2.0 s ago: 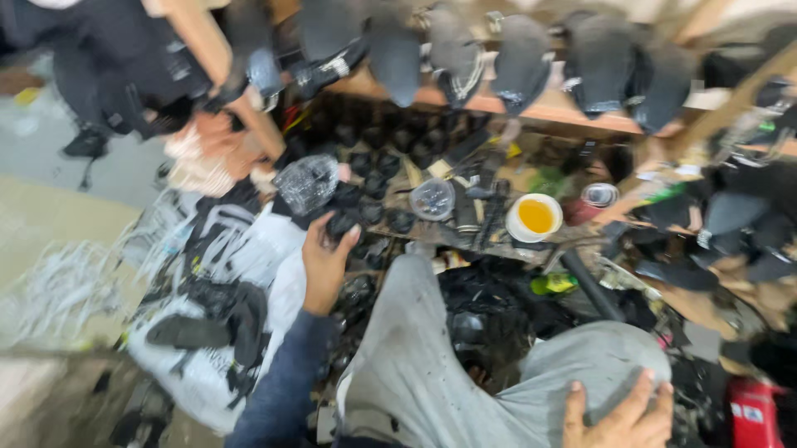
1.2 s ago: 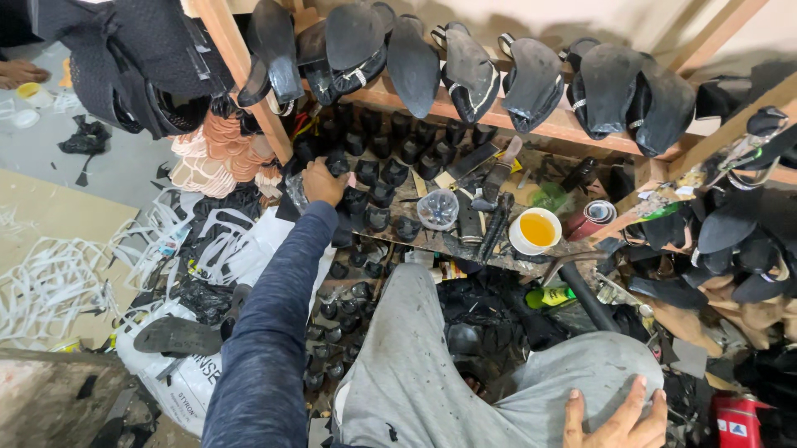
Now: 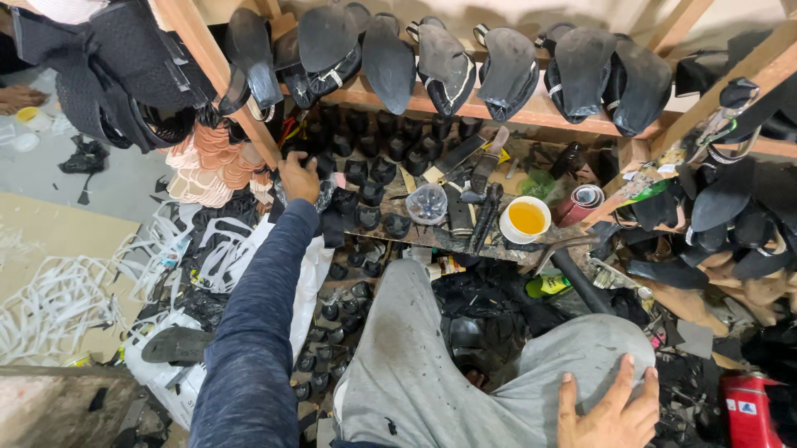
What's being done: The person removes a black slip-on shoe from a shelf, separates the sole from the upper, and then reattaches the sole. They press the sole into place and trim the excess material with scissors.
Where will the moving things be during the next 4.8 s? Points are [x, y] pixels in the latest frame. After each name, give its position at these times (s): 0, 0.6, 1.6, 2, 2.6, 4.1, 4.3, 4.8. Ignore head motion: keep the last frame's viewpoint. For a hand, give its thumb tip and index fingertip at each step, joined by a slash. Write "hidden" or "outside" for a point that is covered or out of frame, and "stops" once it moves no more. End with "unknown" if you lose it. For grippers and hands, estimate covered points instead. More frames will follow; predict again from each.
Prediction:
black pointed slingback shoe with rhinestone strap: [639, 96] [639, 96] [639, 96] [639, 96] [639, 55] [583, 402] [586, 404] [583, 379]
flat black pointed sole: [646, 82] [646, 82] [646, 82] [646, 82] [649, 37] [600, 374] [600, 381] [681, 420]
left hand: [317, 148]/[302, 140] [308, 151]/[307, 143] [555, 192]/[575, 159] [656, 144]/[676, 105] [625, 67]/[638, 24] [564, 371]/[564, 310] [533, 349]/[575, 337] [556, 303]/[594, 299]
right hand: [566, 375]/[628, 362] [564, 383]/[628, 371] [549, 400]/[616, 382] [570, 407]/[642, 391] [561, 410]/[630, 393] outside/[637, 415] [606, 433]/[621, 409] outside/[681, 416]

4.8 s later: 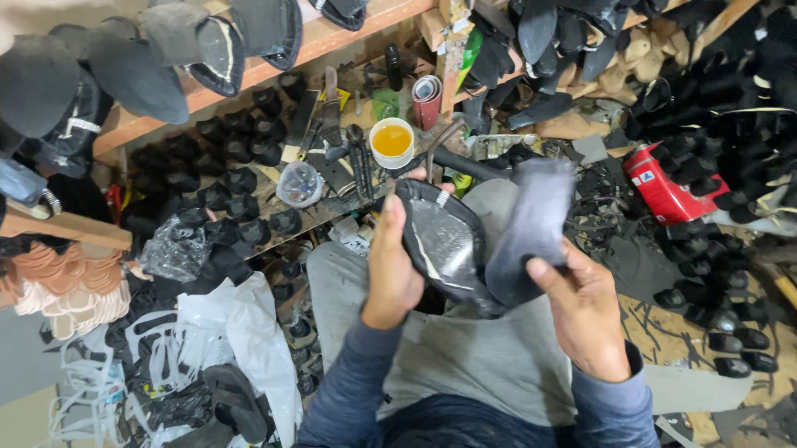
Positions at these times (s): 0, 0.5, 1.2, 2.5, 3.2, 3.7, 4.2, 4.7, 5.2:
black pointed slingback shoe with rhinestone strap: [448, 249] [461, 244] [446, 224] [387, 231] [396, 232] [417, 258] [414, 247] [407, 267] [384, 249]
flat black pointed sole: [530, 231] [557, 234] [587, 286] [540, 271] [521, 271] [538, 300] stops
left hand: [389, 202]/[420, 178] [416, 185]/[446, 165] [384, 167]/[415, 149] [296, 190]/[326, 158] [305, 184]/[334, 153] [321, 205]/[349, 176] [322, 242]/[357, 215] [361, 258]/[415, 236] [337, 248]/[382, 221]
right hand: [530, 265]/[531, 228] [583, 248]/[576, 233] [602, 293]/[609, 252] [522, 304]/[536, 278] [504, 298]/[540, 247] [489, 317]/[477, 284] [474, 337]/[473, 298] [415, 371]/[411, 342] [414, 364]/[412, 354]

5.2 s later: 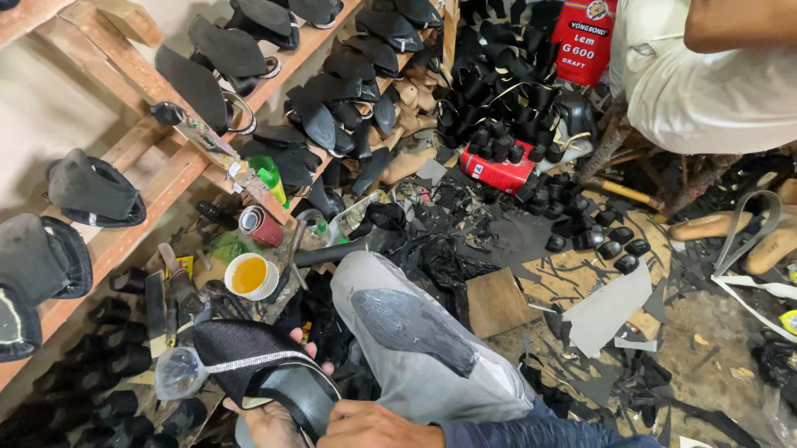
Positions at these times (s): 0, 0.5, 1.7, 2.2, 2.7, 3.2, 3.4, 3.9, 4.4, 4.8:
black pointed slingback shoe with rhinestone strap: [268, 373] [274, 378] [302, 344] [318, 365] [355, 380] [271, 389] [271, 379] [277, 369] [289, 380] [291, 354]
left hand: [224, 402]/[269, 343] [218, 393]/[280, 335] [219, 364]/[272, 303] [230, 371]/[291, 312] [275, 371]/[325, 320] [175, 412]/[231, 334] [176, 408]/[230, 331] [193, 411]/[210, 364] [222, 402]/[213, 363] [221, 410]/[219, 362]
right hand: outside outside [384, 394]/[376, 322] [365, 364]/[364, 287] [335, 368]/[293, 303] [395, 432]/[376, 422] [371, 442]/[351, 420] [378, 385]/[360, 352] [372, 408]/[350, 382] [369, 399]/[349, 378]

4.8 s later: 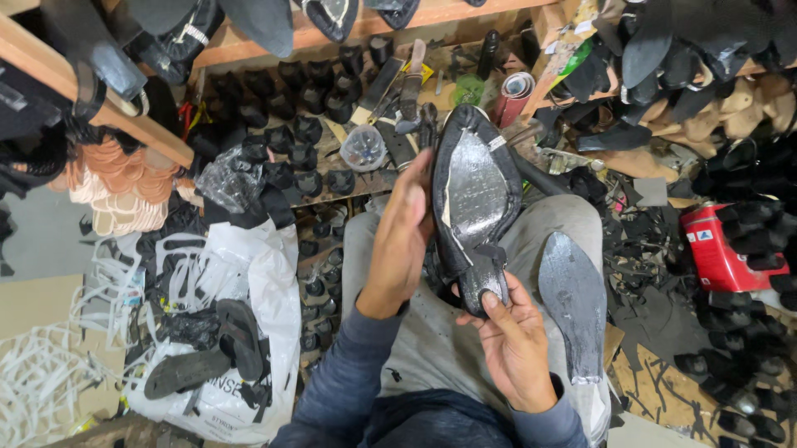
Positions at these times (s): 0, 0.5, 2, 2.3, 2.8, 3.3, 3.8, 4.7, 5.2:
black pointed slingback shoe with rhinestone strap: [476, 209] [461, 209] [419, 238] [423, 228] [387, 256] [349, 286] [350, 284] [425, 250] [433, 267]
flat black pointed sole: [573, 302] [573, 302] [573, 302] [573, 302] [573, 302] [573, 302] [465, 273] [540, 279] [540, 279]
left hand: [413, 196]/[427, 162] [425, 236]/[448, 224] [386, 233]/[405, 221] [386, 241]/[406, 225] [343, 260]/[384, 232] [300, 286]/[377, 259] [311, 286]/[370, 262] [384, 263]/[398, 250] [398, 273]/[425, 256]
right hand: [490, 297]/[484, 268] [484, 292]/[468, 267] [478, 313]/[459, 305] [464, 324]/[485, 282] [420, 363]/[432, 305] [500, 323]/[513, 295] [474, 318]/[485, 282] [441, 340]/[427, 323] [441, 295]/[436, 265]

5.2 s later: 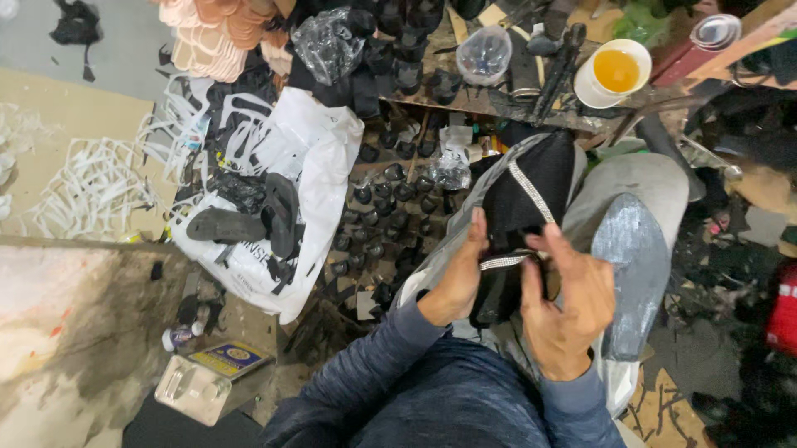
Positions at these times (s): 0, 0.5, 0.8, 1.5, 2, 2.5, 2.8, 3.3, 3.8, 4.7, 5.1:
black pointed slingback shoe with rhinestone strap: [521, 227] [520, 241] [576, 299] [641, 396] [610, 372] [602, 364] [613, 354] [573, 271] [480, 192] [421, 147] [448, 102]
flat black pointed sole: [629, 271] [629, 271] [629, 271] [629, 271] [629, 271] [688, 352] [668, 361] [691, 322] [596, 140] [538, 31] [543, 46]
left hand: [472, 219]/[503, 210] [470, 209]/[530, 232] [536, 247]/[581, 281] [626, 324]/[649, 377] [628, 324]/[644, 388] [613, 313]/[639, 385] [609, 297]/[648, 377] [540, 236]/[576, 238] [444, 172]/[467, 157] [382, 128]/[445, 140] [413, 91]/[458, 78]
right hand: [526, 261]/[545, 228] [536, 322]/[569, 299] [604, 358]/[646, 347] outside outside [641, 375]/[733, 402] [626, 371]/[749, 415] [657, 349]/[783, 377] [574, 174]/[686, 141] [518, 69]/[573, 14] [530, 192]/[567, 157]

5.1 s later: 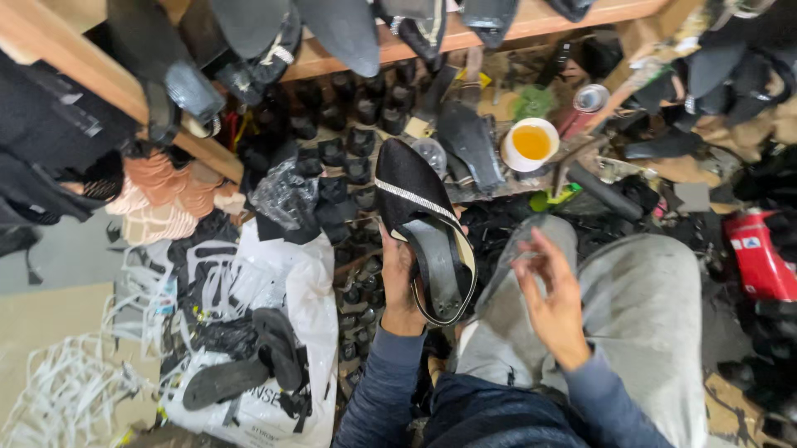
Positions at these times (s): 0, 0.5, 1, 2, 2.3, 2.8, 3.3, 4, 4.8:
black pointed slingback shoe with rhinestone strap: [423, 230] [566, 256] [685, 309] [703, 331] [728, 330] [623, 310] [745, 426] outside outside
left hand: [392, 234]/[423, 205] [534, 270]/[544, 229] [638, 326]/[638, 256] [703, 295]/[696, 264] [713, 283]/[740, 284] [644, 265]/[654, 301] [777, 383]/[776, 440] [754, 443]/outside outside
right hand: [518, 269]/[536, 231] [569, 363]/[683, 345] [697, 404]/outside outside outside outside outside outside outside

